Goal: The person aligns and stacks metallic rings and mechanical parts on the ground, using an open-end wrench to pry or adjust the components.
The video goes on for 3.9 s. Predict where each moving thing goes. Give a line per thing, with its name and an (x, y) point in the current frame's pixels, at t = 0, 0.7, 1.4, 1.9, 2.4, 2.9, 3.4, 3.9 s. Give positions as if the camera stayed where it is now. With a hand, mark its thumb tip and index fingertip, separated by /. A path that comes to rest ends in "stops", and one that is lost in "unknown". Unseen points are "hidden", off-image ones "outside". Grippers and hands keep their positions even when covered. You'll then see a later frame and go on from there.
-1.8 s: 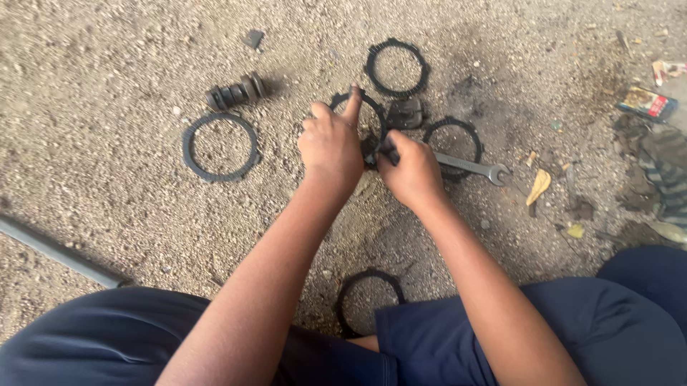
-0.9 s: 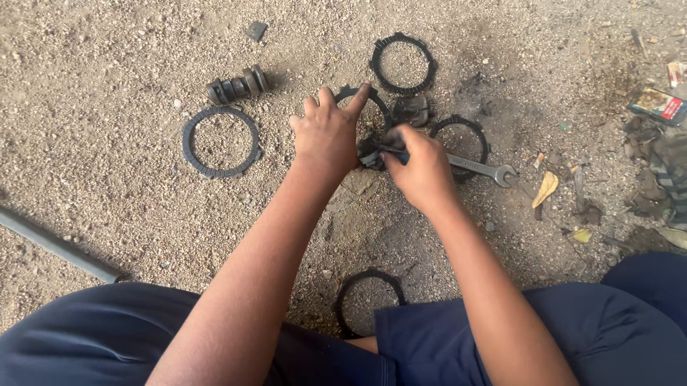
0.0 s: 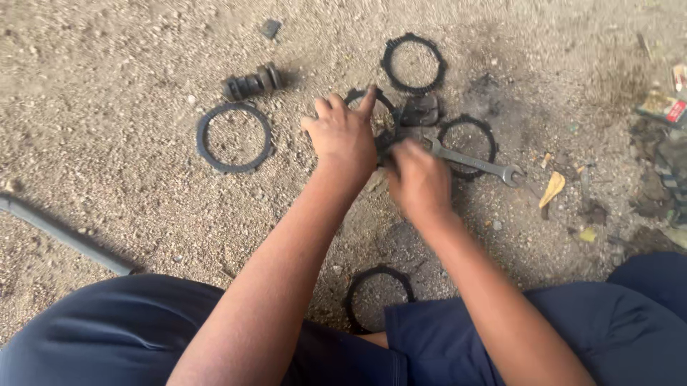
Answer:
grey toothed clutch plate ring: (368, 122) (369, 125) (367, 121) (366, 120) (369, 121) (378, 115) (381, 115) (376, 116)
silver open-end wrench: (473, 162) (473, 162) (473, 162) (473, 162) (473, 162) (473, 162) (473, 162) (462, 146)
small blue-black scraper blade: (390, 162) (385, 163) (402, 151) (415, 142) (416, 138) (411, 145) (436, 127) (439, 186)
left hand: (358, 142)/(371, 84) (363, 150)/(373, 84) (364, 155)/(369, 87) (356, 137)/(371, 80) (336, 148)/(377, 82) (357, 121)/(348, 117) (352, 125)/(347, 120) (355, 111)/(352, 119)
right hand: (388, 167)/(393, 153) (384, 165)/(385, 157) (379, 163)/(386, 160) (406, 134)/(414, 132) (404, 140)/(406, 131) (398, 147)/(403, 142) (426, 135)/(430, 122) (444, 154)/(454, 143)

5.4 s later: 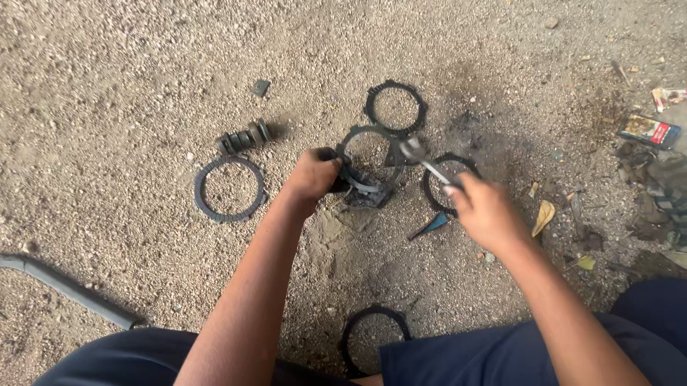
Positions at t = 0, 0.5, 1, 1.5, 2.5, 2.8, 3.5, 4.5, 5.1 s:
grey toothed clutch plate ring: (369, 158) (363, 154) (364, 154) (360, 155) (360, 158) (366, 161) (364, 160) (357, 158) (355, 154)
silver open-end wrench: (442, 178) (446, 166) (462, 158) (451, 169) (409, 203) (411, 203) (416, 186) (509, 155) (442, 164)
left hand: (341, 158)/(347, 164) (345, 166)/(333, 164) (346, 166)/(333, 165) (335, 172)/(329, 167) (335, 171)/(330, 165) (339, 171)/(335, 165) (352, 167)/(334, 170) (337, 171)/(326, 169) (353, 181)/(330, 179)
right hand: (451, 193)/(457, 193) (452, 180)/(444, 194) (466, 168)/(468, 165) (446, 189)/(445, 193) (422, 235)/(420, 227) (423, 230)/(420, 223) (422, 207)/(427, 207) (477, 176)/(473, 184) (441, 176)/(434, 188)

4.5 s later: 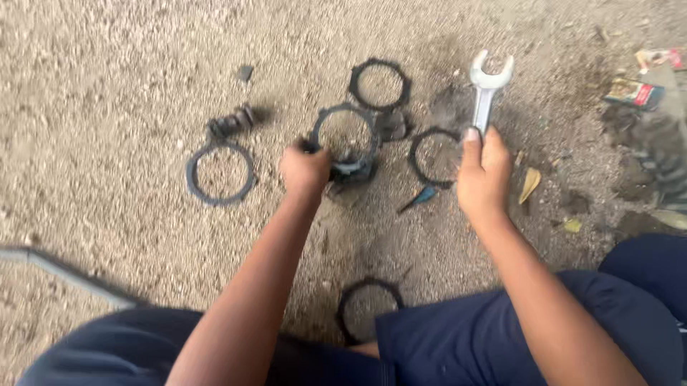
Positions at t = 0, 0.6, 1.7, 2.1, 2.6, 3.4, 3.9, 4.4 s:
grey toothed clutch plate ring: (345, 137) (342, 133) (350, 136) (353, 141) (346, 129) stops
silver open-end wrench: (481, 118) (424, 135) (412, 144) (455, 129) (431, 141) (400, 165) (448, 133) (447, 127)
left hand: (326, 151)/(315, 150) (341, 159)/(319, 159) (345, 160)/(319, 158) (338, 158)/(326, 155) (342, 152)/(326, 156) (339, 145)/(327, 146) stops
right hand: (459, 145)/(457, 154) (426, 149)/(421, 161) (421, 160)/(422, 166) (441, 159)/(441, 166) (429, 154)/(429, 163) (416, 175)/(410, 174) (427, 152)/(421, 150) (425, 156)/(423, 162)

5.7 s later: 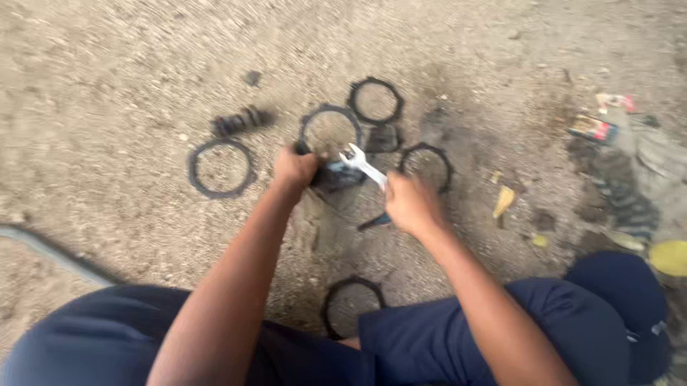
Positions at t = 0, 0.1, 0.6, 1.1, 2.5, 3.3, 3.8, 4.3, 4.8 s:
grey toothed clutch plate ring: (330, 137) (325, 136) (323, 137) (326, 140) (340, 156) (343, 143) (335, 139) stops
silver open-end wrench: (377, 176) (440, 130) (367, 165) (382, 181) hidden (425, 201) stops
small blue-black scraper blade: (376, 222) (376, 222) (376, 222) (376, 222) (384, 159) (375, 147) (362, 142) (354, 141) (356, 143)
left hand: (324, 155)/(314, 156) (322, 155)/(307, 155) (316, 154)/(312, 155) (324, 159)/(307, 157) (338, 177)/(309, 172) (345, 181)/(333, 111) (350, 175)/(310, 111) (348, 176)/(310, 114) (339, 177)/(315, 113)
right hand: (393, 183)/(391, 181) (394, 160)/(390, 164) (388, 174)/(389, 178) (396, 185)/(394, 178) (388, 178)/(396, 165) (382, 168)/(384, 156) (365, 163)/(373, 157) (359, 161)/(366, 163) (360, 161)/(365, 160)

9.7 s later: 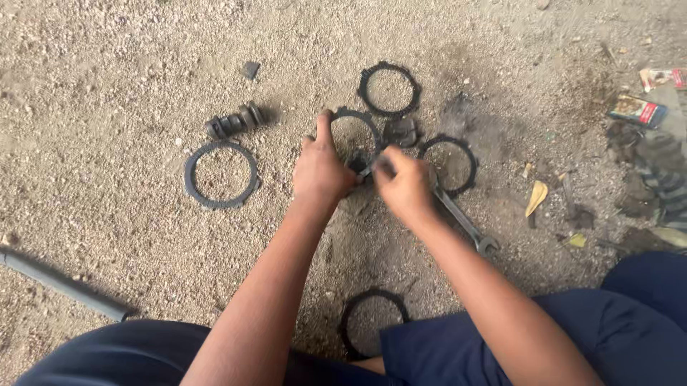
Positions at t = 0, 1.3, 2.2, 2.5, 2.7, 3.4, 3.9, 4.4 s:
small blue-black scraper blade: (383, 166) (376, 178) (375, 178) (373, 178) (373, 177) (384, 169) (381, 177) (378, 180)
right hand: (377, 165)/(379, 162) (367, 182)/(374, 180) (368, 180)/(373, 171) (368, 181)/(376, 177) (369, 179)/(374, 176) (375, 168)/(386, 162) (374, 175)/(380, 163) (371, 177)/(374, 164)

